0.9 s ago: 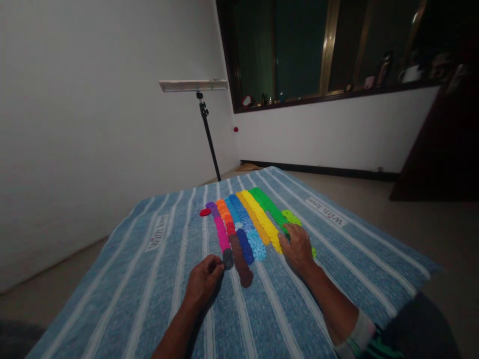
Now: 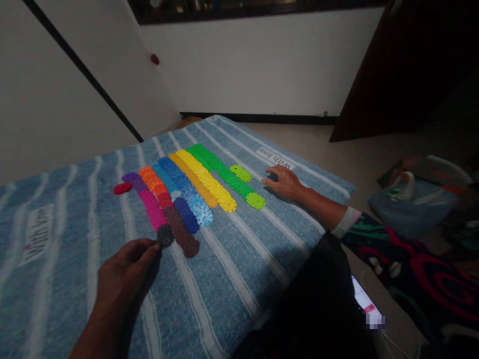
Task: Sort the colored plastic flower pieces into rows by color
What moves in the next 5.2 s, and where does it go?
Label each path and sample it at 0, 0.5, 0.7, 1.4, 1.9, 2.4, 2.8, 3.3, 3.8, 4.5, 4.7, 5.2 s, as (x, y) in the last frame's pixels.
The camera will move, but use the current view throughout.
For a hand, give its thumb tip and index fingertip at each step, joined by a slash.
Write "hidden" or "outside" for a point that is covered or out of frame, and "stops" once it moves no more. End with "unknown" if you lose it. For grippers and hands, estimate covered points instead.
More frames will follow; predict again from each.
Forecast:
batch of colored plastic flower pieces: (184, 188) (184, 188) (184, 188) (184, 188) (184, 188) (184, 188) (182, 200) (176, 199) (177, 197) (169, 198) (171, 202) (181, 208)
right hand: (263, 180)/(263, 173) (260, 172)/(262, 166) (251, 174)/(254, 163) (237, 179)/(241, 166) (232, 183)/(235, 170) (227, 183)/(230, 171) (227, 183)/(231, 173) (220, 185)/(223, 174) (207, 185)/(212, 177) (155, 174)/(162, 174) (149, 175)/(154, 169) (192, 163)/(195, 162)

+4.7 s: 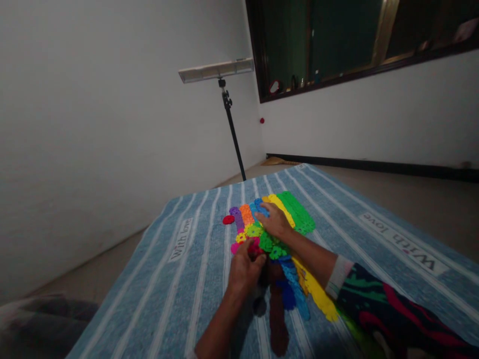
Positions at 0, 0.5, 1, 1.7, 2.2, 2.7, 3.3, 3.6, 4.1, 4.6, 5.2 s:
batch of colored plastic flower pieces: (272, 247) (273, 251) (269, 252) (267, 250) (266, 251) (260, 251) (261, 257) (264, 265) (269, 272) (258, 277) (248, 281)
left hand: (263, 254)/(257, 240) (250, 225)/(245, 225) (263, 205)/(261, 210) (238, 209)/(233, 214) (254, 199)/(253, 208) (255, 206)/(252, 213) (244, 227)/(243, 225) (238, 236)/(236, 229) (239, 270)/(231, 244) (254, 296)/(239, 248) (249, 276)/(235, 244)
right hand: (258, 212)/(260, 205) (285, 203)/(287, 201) (253, 217)/(252, 215) (279, 193)/(284, 196) (249, 209)/(253, 210) (240, 210)/(243, 218) (248, 221)/(249, 221) (240, 244)/(235, 239) (386, 357)/(353, 283) (294, 301)/(288, 255) (233, 241)/(238, 223)

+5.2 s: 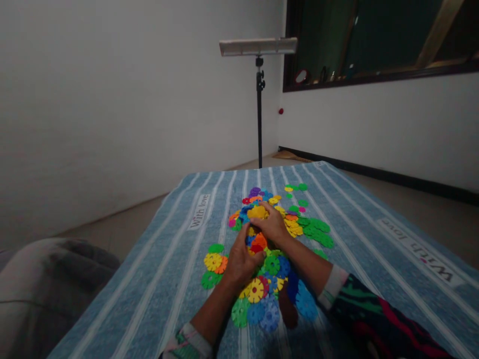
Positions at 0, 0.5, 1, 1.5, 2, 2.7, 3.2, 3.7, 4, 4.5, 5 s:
batch of colored plastic flower pieces: (266, 255) (256, 253) (261, 248) (260, 245) (256, 250) (256, 241) (256, 238) (255, 244) (250, 245) (250, 247) (252, 254)
left hand: (264, 252)/(252, 222) (256, 246)/(250, 228) (256, 243)/(252, 231) (263, 251)/(254, 230) (259, 245)/(246, 225) (243, 237)/(239, 228) (214, 233)/(209, 230) unknown
right hand: (251, 219)/(256, 204) (264, 269)/(261, 235) (273, 245)/(266, 230) (292, 241)/(295, 215) (254, 221)/(251, 212) (261, 288)/(255, 257) (295, 189)/(295, 184) (266, 213)/(258, 208) (243, 222)/(236, 215) (242, 201)/(242, 202) (261, 227)/(258, 216)

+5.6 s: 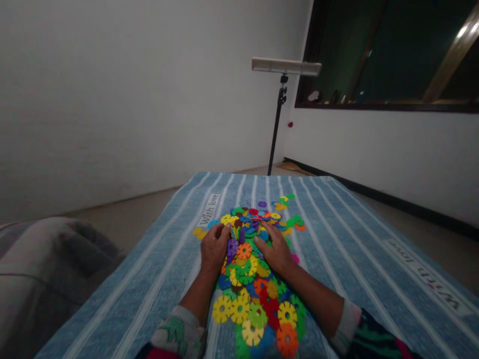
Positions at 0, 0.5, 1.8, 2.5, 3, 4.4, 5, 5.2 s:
batch of colored plastic flower pieces: (251, 268) (254, 267) (245, 250) (250, 253) (247, 259) (246, 278) stops
right hand: (255, 237)/(257, 223) (288, 284)/(289, 259) (280, 193)/(282, 191) (261, 209)/(260, 206) (257, 214)/(256, 211) (265, 266)/(266, 245) (243, 330)/(247, 282) (240, 287)/(242, 259)

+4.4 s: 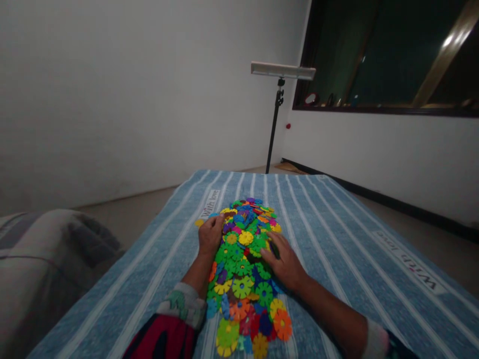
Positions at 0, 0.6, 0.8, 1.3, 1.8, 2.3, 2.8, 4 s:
left hand: (222, 215)/(226, 221) (223, 215)/(225, 222) (223, 215)/(225, 222) (225, 216)/(225, 220) (254, 243)/(251, 240) (242, 244)/(249, 243) (236, 221)/(238, 222) (242, 228)/(240, 236)
right hand: (261, 252)/(263, 235) (241, 307)/(245, 265) (239, 270)/(241, 246) (254, 261)/(251, 262) (266, 253)/(262, 256) (268, 249)/(265, 254) stops

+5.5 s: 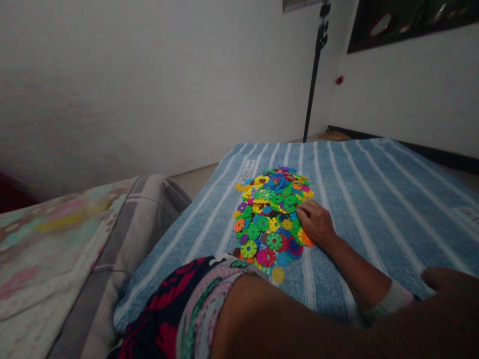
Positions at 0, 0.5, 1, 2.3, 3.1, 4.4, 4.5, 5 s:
right hand: (300, 210)/(296, 216) (299, 209)/(295, 214) (297, 209)/(293, 214) (285, 193)/(285, 195) (276, 197)/(272, 192) (277, 187)/(282, 194) (278, 184)/(283, 194) (303, 193)/(300, 194)

